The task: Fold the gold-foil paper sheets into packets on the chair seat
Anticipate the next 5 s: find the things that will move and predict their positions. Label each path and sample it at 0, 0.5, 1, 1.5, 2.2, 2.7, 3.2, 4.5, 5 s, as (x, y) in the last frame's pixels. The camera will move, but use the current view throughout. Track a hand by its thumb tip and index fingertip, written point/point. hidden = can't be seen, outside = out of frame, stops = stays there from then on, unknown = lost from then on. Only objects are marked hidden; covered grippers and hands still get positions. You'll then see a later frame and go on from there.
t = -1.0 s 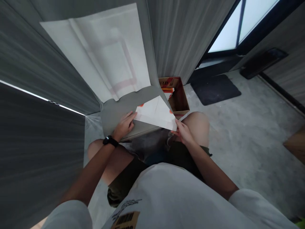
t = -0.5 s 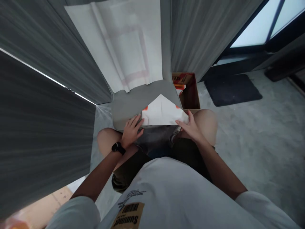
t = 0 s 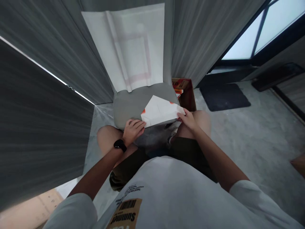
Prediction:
folded white paper packet with orange marks: (160, 111) (159, 111) (148, 125) (157, 106) (164, 115) (162, 109) (155, 113) (158, 108) (159, 108)
left hand: (143, 128)/(147, 124) (143, 126)/(147, 124) (139, 113)/(141, 109) (119, 130)/(123, 128) (153, 129)/(155, 130) (149, 128)/(150, 125) (128, 111)/(137, 107) (137, 109)/(135, 99) (135, 109)/(137, 102)
right hand: (177, 113)/(177, 110) (175, 118)/(178, 109) (141, 115)/(141, 117) (170, 91)/(170, 90) (178, 106)/(177, 106) (180, 104)/(179, 103) (171, 99)/(167, 99) (139, 108)/(136, 107) (138, 106)/(135, 103)

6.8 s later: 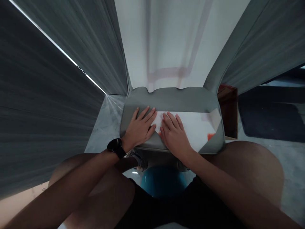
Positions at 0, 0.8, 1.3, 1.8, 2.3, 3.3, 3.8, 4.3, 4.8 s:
folded white paper packet with orange marks: (192, 128) (176, 126) (176, 125) (176, 127) (175, 127) (175, 123) (171, 121) (171, 119) (169, 119)
left hand: (155, 125)/(159, 113) (209, 118)/(206, 108) (209, 117)/(206, 110) (209, 119)/(207, 113) (207, 119)/(207, 113) (209, 126)/(214, 119) (208, 129)/(214, 119) (207, 131)/(213, 118) (205, 131)/(212, 121)
right hand: (161, 128)/(157, 119) (223, 125)/(222, 119) (215, 125)/(214, 117) (212, 122)/(206, 117) (213, 121)/(208, 114) (218, 121)/(208, 117) (210, 119)/(212, 113) stops

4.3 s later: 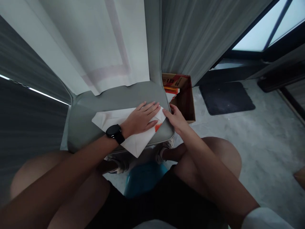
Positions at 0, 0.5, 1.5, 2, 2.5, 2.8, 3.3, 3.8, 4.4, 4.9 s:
folded white paper packet with orange marks: (125, 118) (123, 119) (135, 135) (128, 123) stops
left hand: (157, 121)/(161, 109) (155, 122)/(160, 111) (148, 124)/(154, 115) (159, 122)/(161, 110) (162, 126)/(161, 115) (163, 128)/(162, 115) (163, 131)/(159, 119) (160, 128)/(159, 115) (157, 127)/(155, 116) (158, 124)/(156, 115)
right hand: (162, 109)/(166, 103) (163, 108)/(165, 103) (164, 109)/(162, 103) (159, 103)/(158, 99) (158, 102)/(157, 101) (158, 103)/(158, 101) (157, 102)/(158, 101) (156, 103)/(159, 101) (161, 108)/(163, 100) (163, 109)/(165, 100)

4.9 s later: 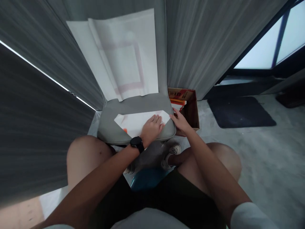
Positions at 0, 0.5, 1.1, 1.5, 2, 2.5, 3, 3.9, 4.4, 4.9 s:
folded white paper packet with orange marks: (138, 123) (137, 123) (140, 122) (139, 122) (141, 121) (142, 127) (144, 128) (145, 149) (132, 118) (139, 115)
left hand: (162, 124)/(161, 117) (160, 122)/(161, 118) (165, 122)/(168, 115) (167, 125)/(168, 115) (171, 128)/(168, 114) (115, 128)/(118, 115) (115, 129)/(122, 118) (115, 145)/(123, 139) (112, 129)/(116, 129) (110, 115)/(108, 111)

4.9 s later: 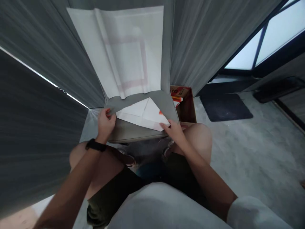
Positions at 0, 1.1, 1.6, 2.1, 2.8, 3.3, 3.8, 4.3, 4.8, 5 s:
left hand: (116, 114)/(112, 109) (156, 139)/(154, 137) (156, 134)/(154, 135) (154, 133)/(153, 135) (153, 134)/(152, 133) (153, 144)/(159, 134) stops
right hand: (161, 124)/(164, 125) (161, 133)/(158, 131) (154, 128)/(156, 128) (153, 126)/(156, 126) (151, 125)/(156, 125) (154, 123)/(156, 124) (158, 125)/(158, 125) (158, 124)/(159, 118) (156, 128)/(158, 117) (156, 128)/(160, 114)

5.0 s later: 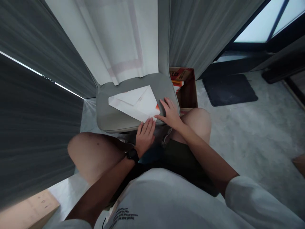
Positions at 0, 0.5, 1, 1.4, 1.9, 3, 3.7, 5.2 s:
folded white paper packet with orange marks: (137, 104) (137, 103) (138, 104) (138, 104) (139, 104) (143, 105) (148, 106) (147, 105)
left hand: (152, 133)/(156, 121) (150, 132)/(156, 122) (150, 133)/(155, 121) (147, 135)/(154, 123) (138, 131)/(139, 118) (114, 97)/(117, 102) (133, 135)/(136, 132) (143, 124)/(144, 123)
right hand: (154, 116)/(159, 100) (158, 110)/(158, 101) (154, 118)/(157, 104) (154, 118)/(157, 102) (155, 117)/(156, 109) (157, 122)/(161, 126) (169, 94)/(170, 84) (148, 125)/(146, 124)

